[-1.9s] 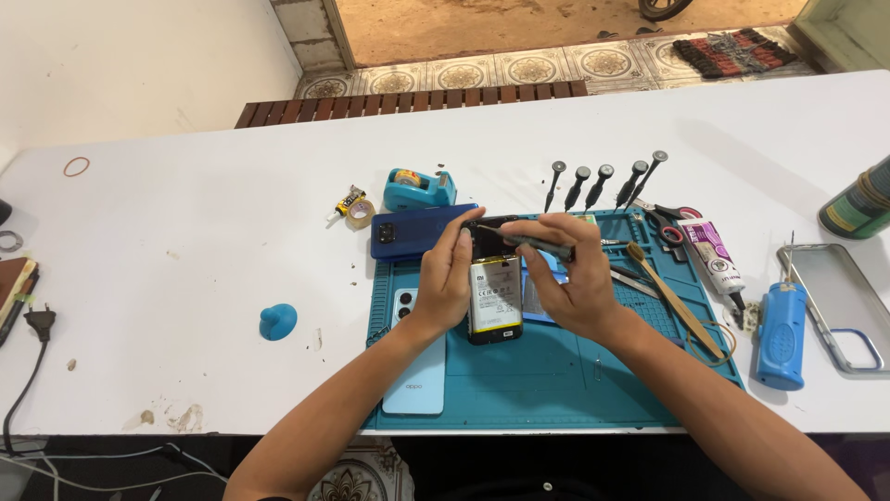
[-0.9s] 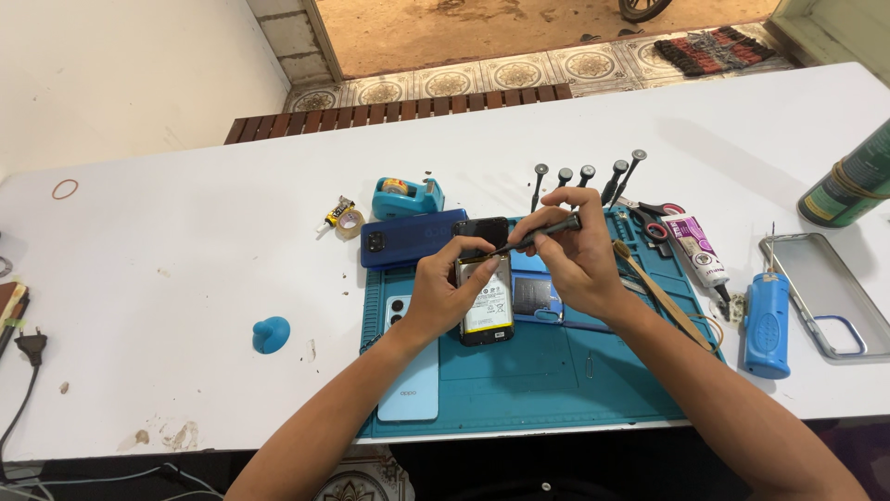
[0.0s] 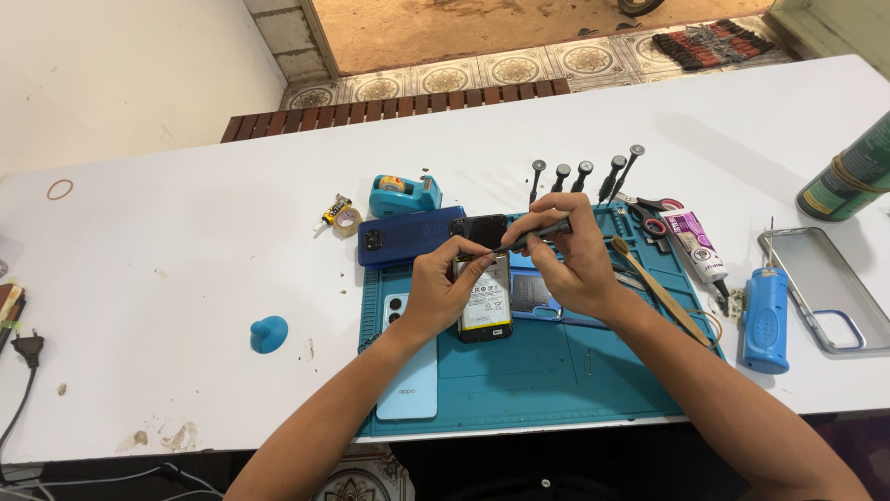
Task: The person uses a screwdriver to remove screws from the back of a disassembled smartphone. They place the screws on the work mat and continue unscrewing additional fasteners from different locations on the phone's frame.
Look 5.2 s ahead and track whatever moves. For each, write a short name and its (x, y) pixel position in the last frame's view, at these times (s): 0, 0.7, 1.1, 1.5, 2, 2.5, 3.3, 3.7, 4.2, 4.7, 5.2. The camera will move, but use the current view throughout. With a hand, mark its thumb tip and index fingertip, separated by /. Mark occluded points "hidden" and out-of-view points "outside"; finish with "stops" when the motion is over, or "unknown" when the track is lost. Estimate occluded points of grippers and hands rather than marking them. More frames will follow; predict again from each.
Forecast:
disassembled smartphone with exposed battery: (483, 280) (486, 283) (489, 287) (502, 297) (516, 311) (528, 319) (513, 324) (504, 324) (501, 320) (497, 316) (496, 312)
dark precision screwdriver: (533, 238) (538, 241) (542, 243) (557, 249) (580, 264) (588, 270) (581, 285) (575, 289) (567, 285) (561, 288) (584, 270)
left hand: (490, 260)/(489, 258) (499, 266)/(486, 221) (503, 271)/(486, 218) (508, 284)/(480, 225) (509, 279)/(511, 245) (493, 276)/(500, 221) (519, 321)/(508, 224) (500, 348)/(512, 238) (496, 340)/(512, 236) (491, 336)/(508, 236) (491, 334)/(504, 235)
right hand: (536, 239)/(536, 214) (532, 244)/(535, 219) (530, 247)/(535, 219) (539, 256)/(543, 229) (556, 273)/(565, 260) (572, 283)/(577, 268) (562, 298)/(570, 279) (564, 310)/(564, 279) (552, 305)/(558, 276) (550, 305)/(555, 279) (563, 282)/(569, 270)

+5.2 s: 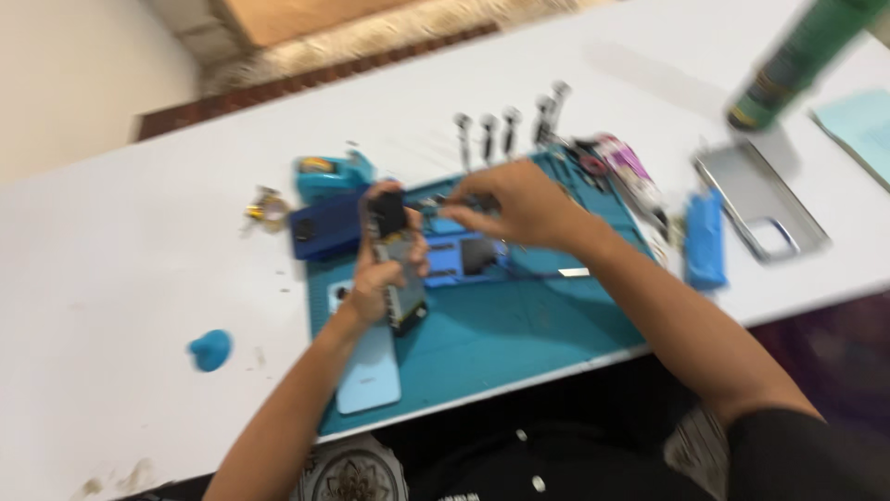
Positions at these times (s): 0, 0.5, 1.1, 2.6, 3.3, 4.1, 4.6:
dark precision screwdriver: (466, 206) (541, 195) (521, 178) hidden (470, 197) (458, 189) (454, 197)
left hand: (396, 283)/(391, 186) (404, 280)/(399, 192) (407, 282)/(405, 191) (413, 281)/(410, 193) (391, 262)/(409, 187) (369, 216)/(392, 194) (362, 211)/(392, 194)
right hand: (448, 220)/(454, 208) (543, 213)/(547, 202) (521, 198)/(524, 174) (566, 208)/(549, 165) (468, 205)/(460, 185) (466, 195)/(454, 182) (466, 208)/(448, 194)

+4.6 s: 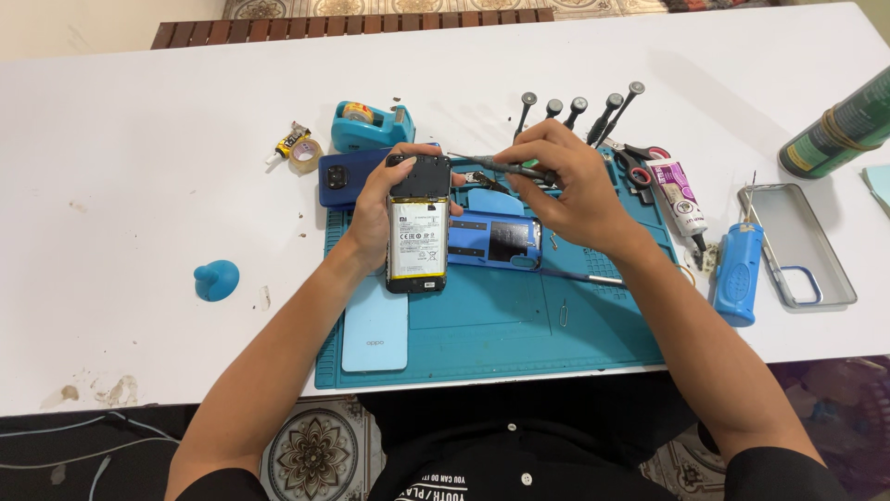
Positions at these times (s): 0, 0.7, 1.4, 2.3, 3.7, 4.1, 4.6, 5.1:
disassembled smartphone with exposed battery: (419, 224) (421, 227) (406, 225) (404, 224) (400, 224) (390, 215) (388, 209) (389, 207)
dark precision screwdriver: (503, 166) (502, 174) (490, 172) (487, 173) (483, 173) (463, 168) (458, 162) (455, 159)
left hand: (404, 159)/(437, 150) (405, 161)/(438, 153) (388, 158)/(424, 151) (386, 155)/(423, 147) (381, 155)/(421, 147) (382, 140)/(398, 131) (392, 144)/(407, 158) (391, 142)/(399, 163)
right hand: (513, 180)/(499, 161) (514, 189)/(498, 168) (499, 186)/(483, 168) (497, 187)/(481, 166) (492, 185)/(475, 168) (474, 178)/(460, 158) (464, 173)/(451, 153) (463, 170)/(450, 154)

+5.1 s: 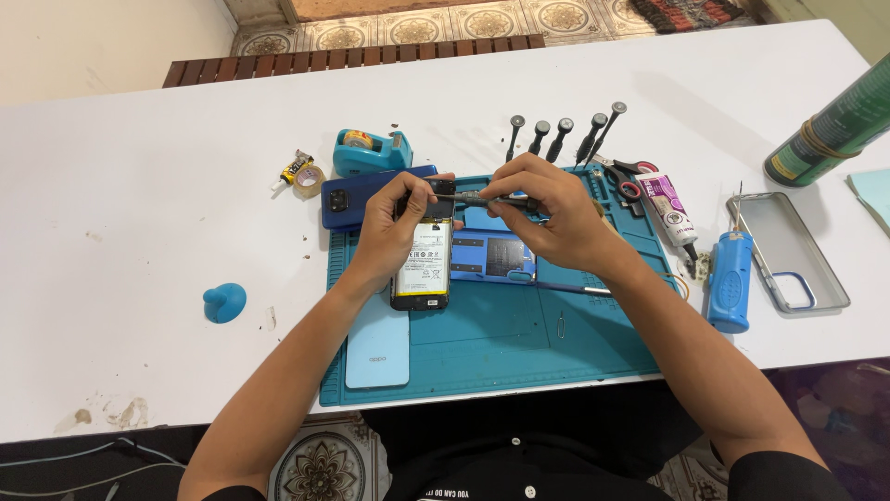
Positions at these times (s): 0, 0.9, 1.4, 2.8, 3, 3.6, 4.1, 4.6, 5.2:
left hand: (424, 185)/(430, 204) (430, 202)/(436, 213) (399, 192)/(410, 152) (428, 201)/(446, 175) (429, 203)/(445, 177) (427, 209)/(445, 177) (425, 207)/(443, 178) (429, 210)/(442, 180) (382, 192)/(434, 186)
right hand: (495, 210)/(484, 196) (483, 209)/(471, 192) (474, 216)/(478, 205) (486, 214)/(489, 195) (483, 216)/(484, 197) (482, 216)/(495, 193) (479, 211)/(492, 197) (488, 209)/(501, 202) (476, 213)/(484, 198)

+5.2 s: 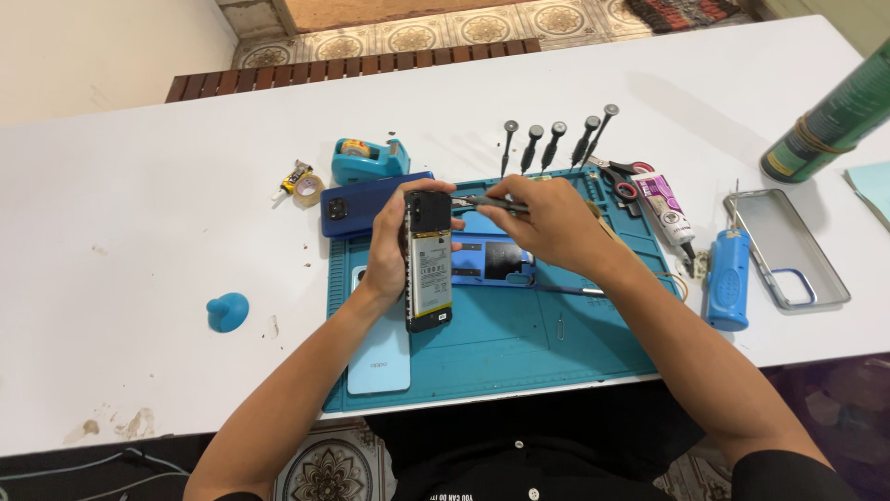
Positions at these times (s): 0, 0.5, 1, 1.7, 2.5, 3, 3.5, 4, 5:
disassembled smartphone with exposed battery: (428, 260) (431, 257) (427, 256) (407, 263) (405, 265) (412, 264) (413, 265) (416, 262) (432, 279)
dark precision screwdriver: (494, 203) (511, 201) (541, 197) (549, 224) (562, 211) (565, 219) (561, 224) (555, 206) (524, 214)
left hand: (394, 196)/(442, 188) (408, 200)/(447, 183) (410, 199)/(439, 179) (383, 202)/(417, 190) (382, 203)/(415, 192) (390, 204)/(423, 193) (391, 205)/(424, 193) (398, 202)/(429, 191) (441, 235)/(478, 232)
right hand: (483, 213)/(490, 199) (489, 204)/(497, 191) (521, 215)/(516, 194) (538, 235)/(553, 234) (555, 210)/(582, 221) (552, 212)/(575, 229) (550, 216)/(572, 233) (553, 201)/(549, 205) (529, 209)/(518, 209)

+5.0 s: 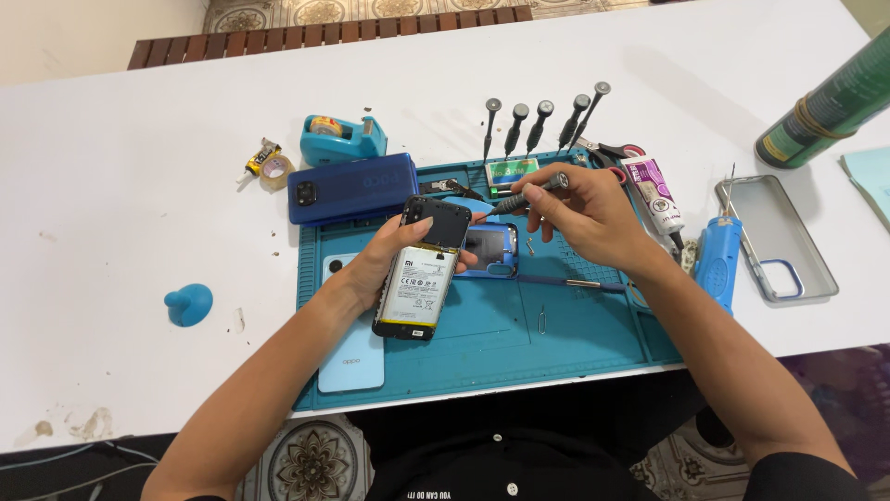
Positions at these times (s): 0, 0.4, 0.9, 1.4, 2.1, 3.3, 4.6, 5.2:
dark precision screwdriver: (523, 199) (518, 199) (514, 196) (523, 185) (527, 183) (493, 212) (490, 203) (490, 201)
left hand: (431, 222)/(472, 217) (425, 224)/(464, 218) (426, 225)/(461, 220) (437, 239)/(465, 234) (431, 212)/(474, 232) (401, 197)/(466, 208) (422, 196)/(429, 213) (417, 186)/(427, 213)
right hand: (528, 194)/(515, 193) (525, 195)/(511, 193) (521, 193)/(509, 192) (529, 182)/(518, 180) (536, 179)/(525, 178) (507, 225)/(482, 201) (503, 220)/(480, 195) (506, 212)/(490, 192)

